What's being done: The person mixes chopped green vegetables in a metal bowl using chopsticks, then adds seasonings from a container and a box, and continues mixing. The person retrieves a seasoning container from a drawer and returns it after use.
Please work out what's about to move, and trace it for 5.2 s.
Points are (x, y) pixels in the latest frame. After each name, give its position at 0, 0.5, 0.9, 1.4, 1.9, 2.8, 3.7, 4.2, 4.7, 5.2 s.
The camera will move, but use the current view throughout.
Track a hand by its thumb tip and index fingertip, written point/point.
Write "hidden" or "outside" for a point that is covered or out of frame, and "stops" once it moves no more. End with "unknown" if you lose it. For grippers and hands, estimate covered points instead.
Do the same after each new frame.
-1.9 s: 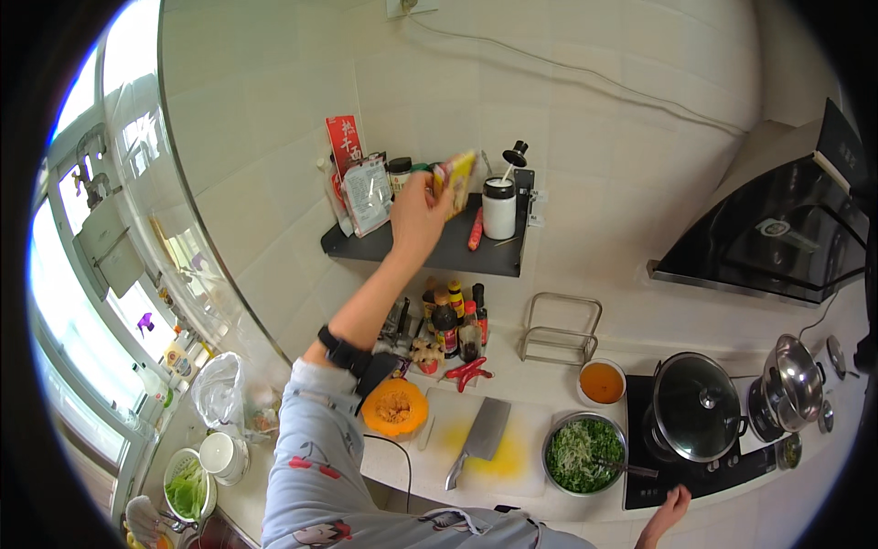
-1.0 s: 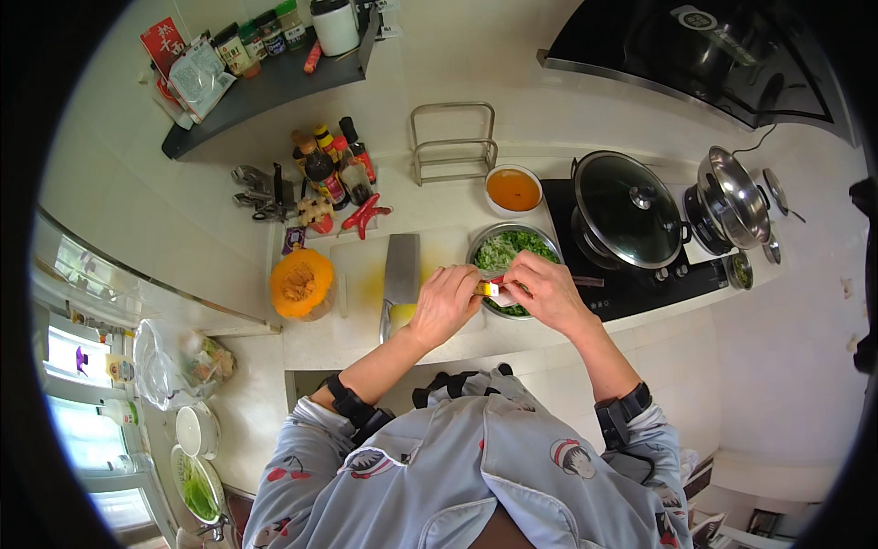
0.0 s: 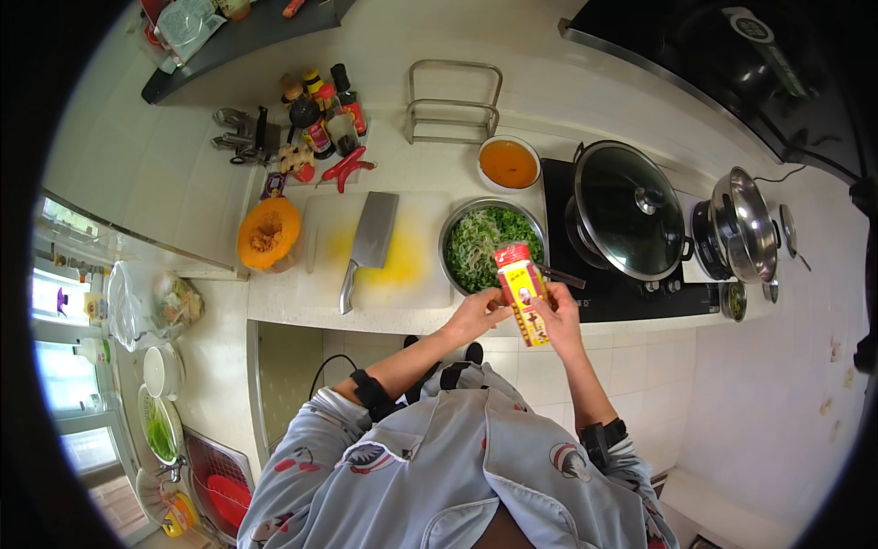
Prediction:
yellow seasoning box: (524, 294) (541, 258) (542, 277) (543, 273) (523, 282) (548, 293) (480, 258) (223, 59) outside outside
left hand: (506, 311)/(505, 303) (425, 327)/(424, 324) (435, 327)/(434, 324) (436, 328)/(436, 326) (431, 329)/(431, 328) (435, 317)/(436, 315) (471, 282)/(458, 242) (249, 69)/(226, 49) outside outside
right hand: (533, 298)/(539, 290) (547, 263)/(560, 253) (550, 282)/(564, 272) (548, 285)/(559, 275) (536, 293)/(546, 281) (554, 301)/(554, 291) (485, 275)/(483, 249) (514, 270)/(508, 256) (549, 309)/(552, 302) (554, 307)/(559, 307)

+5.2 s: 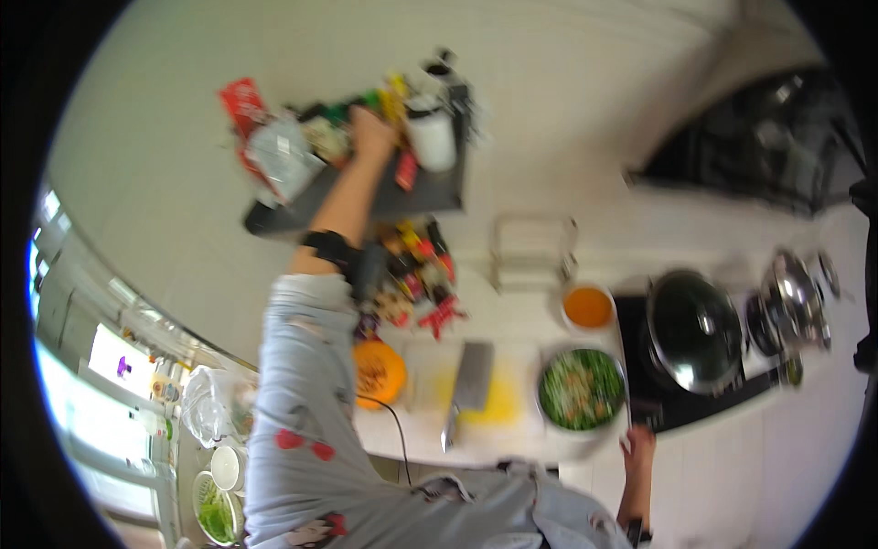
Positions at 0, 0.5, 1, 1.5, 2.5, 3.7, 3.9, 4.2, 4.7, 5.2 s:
pair of dark chopsticks: (628, 402) (633, 389) (636, 379) (633, 385) (635, 401) (627, 393) (630, 394) (625, 394) (631, 397) (649, 394)
left hand: (397, 118)/(369, 115) (520, 418)/(520, 413) (538, 420)/(538, 422) stops
right hand: (634, 430)/(638, 430) (622, 391)/(619, 389) (619, 377)/(615, 380) (616, 385)/(610, 385) (626, 395)/(620, 397) (609, 391)/(604, 391) (606, 398)/(600, 399) (607, 393)/(602, 395) (612, 394)/(607, 394) (641, 391)/(635, 394)

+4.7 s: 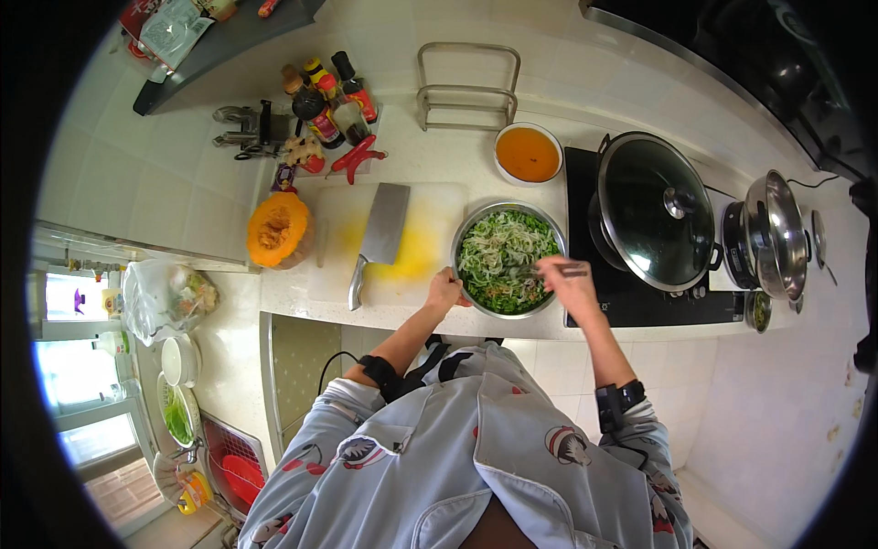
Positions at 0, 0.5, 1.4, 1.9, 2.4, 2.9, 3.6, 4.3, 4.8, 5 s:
pair of dark chopsticks: (554, 270) (578, 271) (569, 268) (579, 256) (562, 251) (574, 249) (564, 260) (531, 288) (540, 274) (566, 276)
right hand: (543, 261)/(537, 261) (578, 265)/(572, 268) (559, 257)/(553, 259) (578, 255)/(572, 253) (554, 245)/(548, 246) (574, 243)/(571, 245) (557, 250)/(549, 253) (522, 285)/(521, 287) (534, 262)/(529, 264) (558, 266)/(552, 270)

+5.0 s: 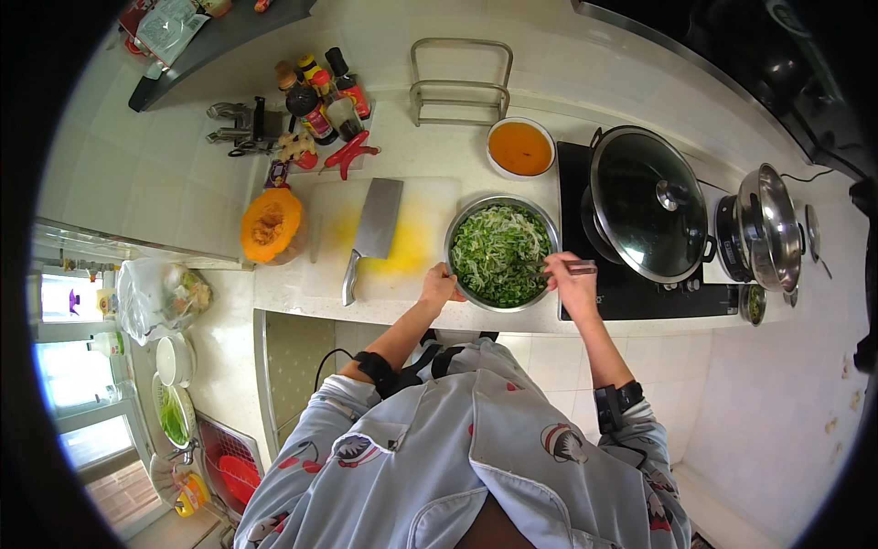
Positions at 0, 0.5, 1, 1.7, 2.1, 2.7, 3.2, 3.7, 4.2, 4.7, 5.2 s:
pair of dark chopsticks: (560, 268) (581, 243) (577, 239) (588, 263) (585, 269) (587, 301) (603, 296) stops
glass jar of white seasoning: hidden hidden hidden outside outside outside outside outside (383, 190) (471, 270) (499, 279)
black jar lid with attached spoon: hidden hidden hidden hidden hidden outside outside hidden (442, 121) (534, 249) (565, 265)
left hand: (454, 276)/(452, 278) (453, 278)/(454, 279) (455, 282)/(455, 281) (447, 281)/(447, 277) (394, 237)/(395, 230) (283, 8)/(267, 2) outside outside (410, 223)/(364, 160) (472, 293)/(465, 246) (495, 301)/(495, 254)
right hand: (551, 258)/(546, 262) (567, 239)/(562, 242) (561, 232)/(558, 235) (560, 246)/(554, 245) (552, 244)/(547, 249) (572, 259)/(568, 263) (577, 289)/(581, 301) (574, 310)/(571, 316) (552, 252)/(548, 221) (541, 251)/(543, 245) (566, 246)/(567, 255)

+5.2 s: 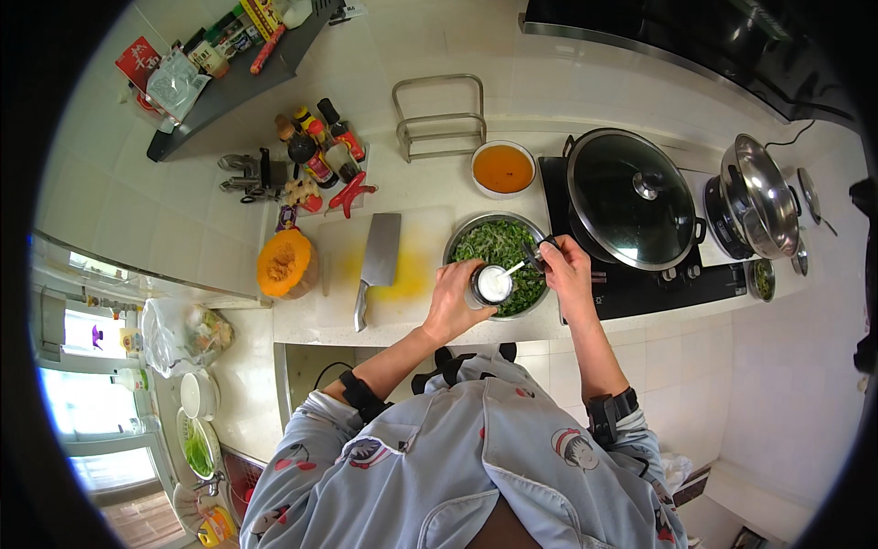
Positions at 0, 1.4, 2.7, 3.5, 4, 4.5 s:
glass jar of white seasoning: (490, 287) (428, 270) (448, 273) (477, 277) (436, 269) (439, 270)
black jar lid with attached spoon: (536, 257) (570, 225) (546, 230) (527, 252) (550, 239) (520, 248)
left hand: (490, 308)/(483, 264) (441, 289)/(413, 253) (455, 293)/(436, 254) (480, 298)/(464, 256) (449, 289)/(421, 250) (447, 290)/(425, 253)
right hand: (544, 244)/(547, 253) (587, 216)/(590, 232) (560, 232)/(563, 230) (546, 242)/(549, 257) (561, 232)/(565, 236) (526, 248)/(537, 238)

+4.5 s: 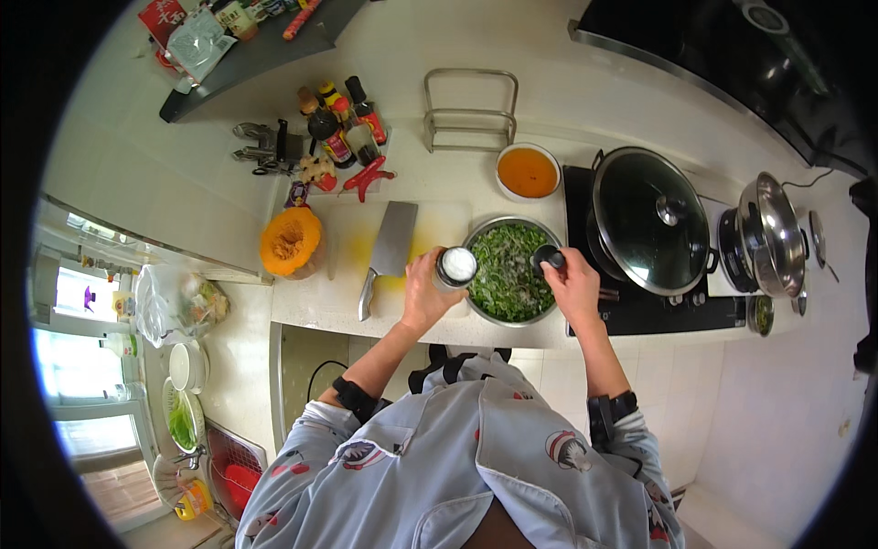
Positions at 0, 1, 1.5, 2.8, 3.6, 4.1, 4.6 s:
pair of dark chopsticks: (601, 294) (601, 294) (601, 294) (601, 236) (573, 247) (564, 254) (556, 238)
glass jar of white seasoning: (456, 269) (386, 151) outside (320, 1) hidden hidden hidden
black jar lid with attached spoon: (547, 261) (449, 91) outside hidden hidden hidden hidden
left hand: (462, 290)/(444, 250) (410, 192)/(371, 123) outside (459, 295)/(460, 295) (466, 291)/(462, 296) stops
right hand: (549, 259)/(561, 251) (556, 235)/(551, 224) (571, 324)/(573, 324) (577, 261)/(572, 265) (557, 264)/(552, 265) (543, 270)/(541, 268) (551, 261)/(546, 260)

